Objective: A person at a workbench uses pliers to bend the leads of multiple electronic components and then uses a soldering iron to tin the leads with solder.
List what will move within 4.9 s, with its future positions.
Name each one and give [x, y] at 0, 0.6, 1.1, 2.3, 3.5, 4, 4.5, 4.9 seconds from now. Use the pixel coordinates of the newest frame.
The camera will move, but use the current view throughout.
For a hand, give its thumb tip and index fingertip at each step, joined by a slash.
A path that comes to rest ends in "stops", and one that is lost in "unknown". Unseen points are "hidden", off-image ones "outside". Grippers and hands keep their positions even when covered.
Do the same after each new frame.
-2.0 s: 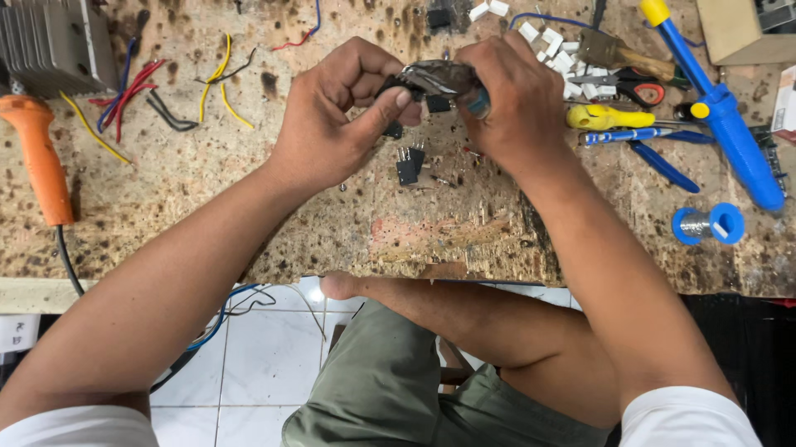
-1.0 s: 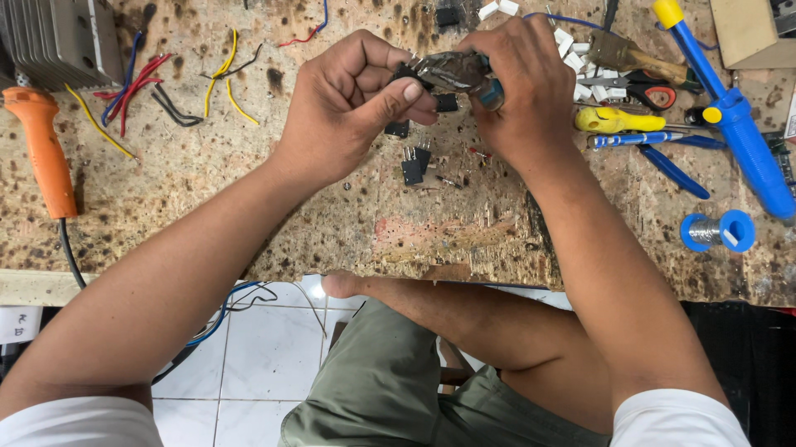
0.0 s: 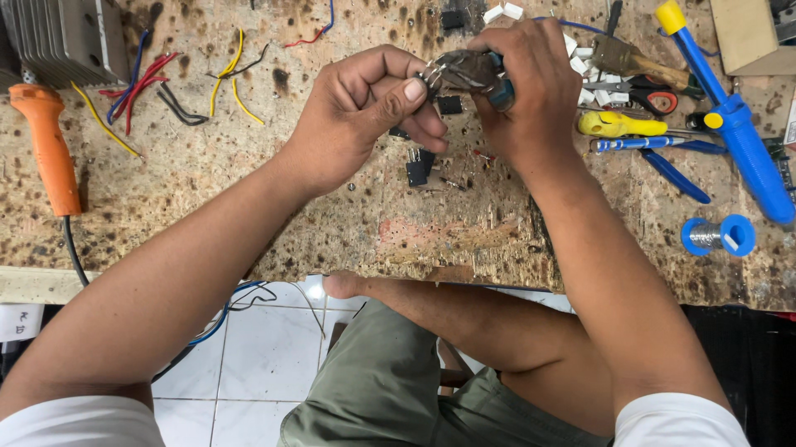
teal-handled pliers: [490, 79] [489, 96] [487, 108] [553, 202] [562, 212] stops
orange soldering iron: [37, 103] [37, 103] [37, 103] [28, 119] [397, 414] [465, 275] [438, 275] [429, 280]
black three-legged transistor: [424, 86] [420, 115] [421, 121] hidden outside [296, 208] [306, 197] [308, 195]
left hand: [421, 90]/[433, 89] [424, 100]/[432, 113] [425, 109]/[432, 116] [114, 201]/[101, 191] outside [294, 219]/[282, 182] [298, 200]/[303, 194] [298, 201]/[303, 195]
right hand: [477, 71]/[475, 48] [473, 70]/[468, 71] [469, 83]/[471, 90] [552, 203]/[568, 193] [381, 395]/[369, 371] [479, 310]/[480, 279] [461, 304]/[463, 274] [449, 306]/[450, 281]

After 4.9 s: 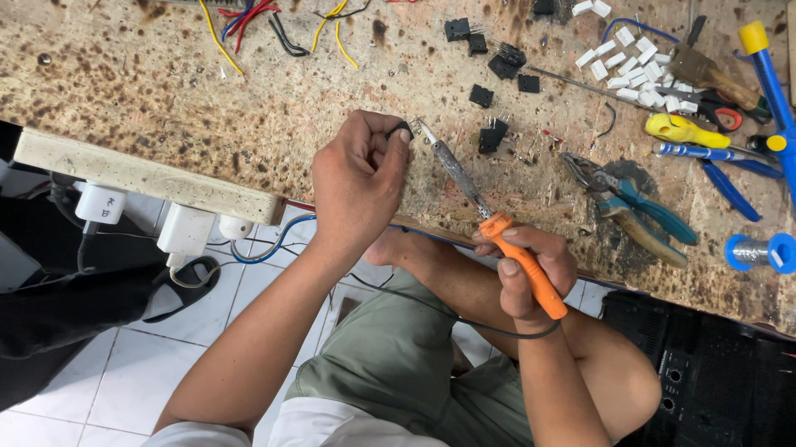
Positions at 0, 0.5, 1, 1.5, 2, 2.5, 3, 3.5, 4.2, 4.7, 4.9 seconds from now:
orange soldering iron: [496, 227] [491, 225] [486, 225] [485, 228] [485, 226] [491, 224] [486, 226] [493, 204] [483, 209] [482, 203] [494, 188]
black three-legged transistor: [402, 129] [400, 131] [398, 131] [396, 129] [395, 129] [393, 127] [393, 127] [374, 90] [381, 102] stops
left hand: [392, 133]/[396, 129] [393, 134]/[397, 132] [393, 137]/[398, 133] [392, 134]/[394, 132] [390, 133]/[394, 132] [388, 134]/[393, 127] [391, 134]/[394, 128] [372, 96]/[371, 89] [381, 112]/[382, 106] stops
right hand: [508, 257]/[509, 236] [500, 257]/[498, 237] [496, 255]/[493, 236] [497, 261]/[490, 240] [495, 259]/[488, 241] [498, 256]/[492, 238] [493, 259]/[487, 239] [496, 235]/[492, 214] [494, 241]/[485, 221] [493, 233]/[486, 217] [496, 221]/[497, 204]

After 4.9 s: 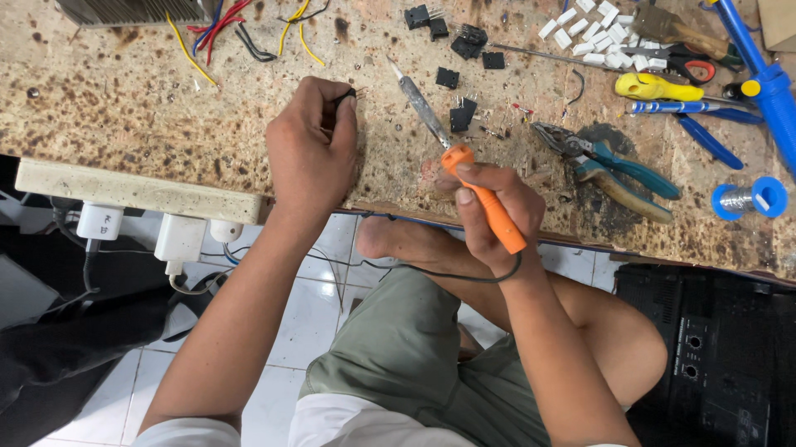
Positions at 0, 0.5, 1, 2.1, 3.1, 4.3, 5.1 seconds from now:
teal-handled pliers: [595, 159] [595, 159] [595, 159] [595, 159] [595, 159] [592, 157] [563, 192]
orange soldering iron: [458, 159] [447, 180] [449, 177] [442, 179] [400, 134] [131, 78] [131, 78]
black three-legged transistor: [347, 94] [345, 92] [341, 92] [345, 91] [232, 94] [366, 175] [420, 147]
left hand: [345, 104]/[348, 99] [345, 96]/[343, 94] [339, 93]/[339, 95] [338, 86]/[344, 94] [223, 102]/[223, 95] [371, 184]/[376, 165] [430, 154]/[432, 151]
right hand: [465, 191]/[465, 176] [460, 209]/[452, 193] [462, 209]/[455, 193] [456, 213]/[451, 196] [400, 179]/[400, 144] [580, 181]/[607, 142] [553, 203]/[562, 161]

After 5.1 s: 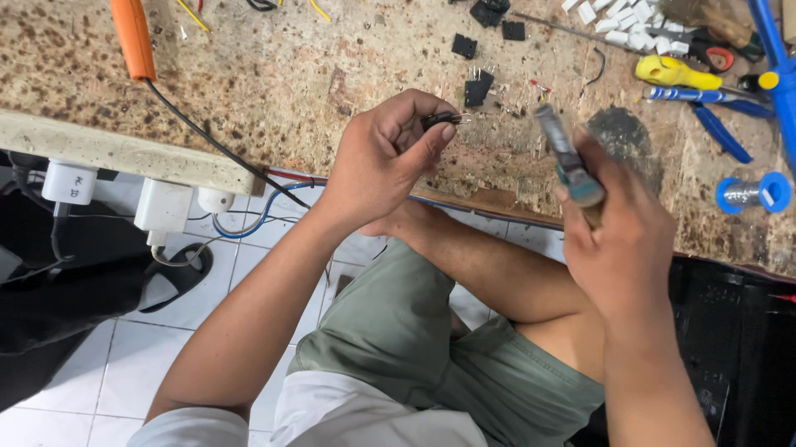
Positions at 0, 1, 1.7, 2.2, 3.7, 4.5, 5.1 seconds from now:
teal-handled pliers: [576, 178] [549, 160] [548, 149] [540, 153] [536, 132] [542, 136] [613, 111]
black three-legged transistor: [438, 120] [448, 147] [446, 141] [444, 142] [435, 130] [432, 131] [396, 82]
left hand: [450, 128]/[450, 126] [459, 153]/[464, 144] [452, 148]/[460, 136] [450, 150]/[459, 144] [440, 130]/[437, 146] [427, 133]/[444, 141] [426, 71]/[411, 45]
right hand: [568, 189]/[583, 145] [593, 149]/[562, 133] [600, 165]/[553, 105] [580, 161]/[543, 124] [540, 106]/[555, 93] [542, 105]/[547, 100] [623, 114]/[645, 100]

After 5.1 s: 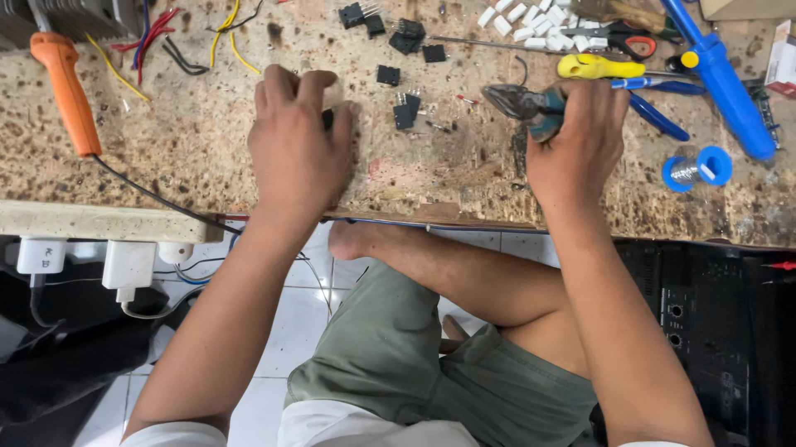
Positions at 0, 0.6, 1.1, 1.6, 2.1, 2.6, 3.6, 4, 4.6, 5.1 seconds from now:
teal-handled pliers: [542, 112] [531, 115] [502, 129] [512, 134] stops
orange soldering iron: [52, 50] [52, 50] [52, 50] outside [370, 225] [463, 189] [383, 210] [383, 208] [381, 211] [376, 206]
black three-legged transistor: [403, 117] [373, 111] [222, 121] [44, 134] [168, 155] [275, 174] [265, 123] stops
left hand: [348, 106]/[330, 85] [393, 113]/[377, 113] [70, 127]/[47, 140] [64, 118]/[52, 134] [371, 293]/[344, 309] [280, 180]/[284, 165] [265, 122]/[276, 135] [265, 124]/[276, 137] stops
right hand: [547, 115]/[559, 100] [506, 112]/[558, 93] [476, 149]/[530, 93] [499, 134]/[535, 92] [369, 280]/[333, 247] [472, 254]/[473, 191] [402, 244]/[393, 224] [401, 239]/[393, 223] [399, 240]/[389, 227] [393, 241]/[384, 223]

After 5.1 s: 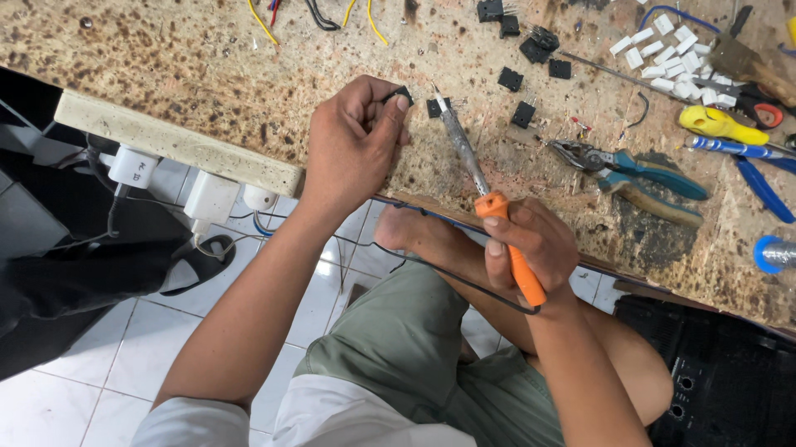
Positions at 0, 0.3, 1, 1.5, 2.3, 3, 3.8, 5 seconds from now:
orange soldering iron: [491, 206] [492, 214] [488, 216] [492, 209] [473, 236] [476, 222] [468, 201] [466, 203]
black three-legged transistor: [400, 97] [398, 96] [398, 97] [368, 84] [367, 101] [369, 92] stops
left hand: [399, 98]/[403, 115] [399, 100]/[402, 117] [398, 101]/[397, 117] [368, 87]/[372, 101] [367, 108]/[368, 124] [370, 100]/[371, 110] [366, 95]/[374, 100] [374, 97]/[374, 110]
right hand: [497, 246]/[491, 225] [499, 250]/[494, 233] [498, 250]/[488, 235] [501, 245]/[489, 227] [485, 274]/[475, 254] [491, 260]/[480, 239] [477, 234]/[465, 215] [477, 237]/[468, 223]

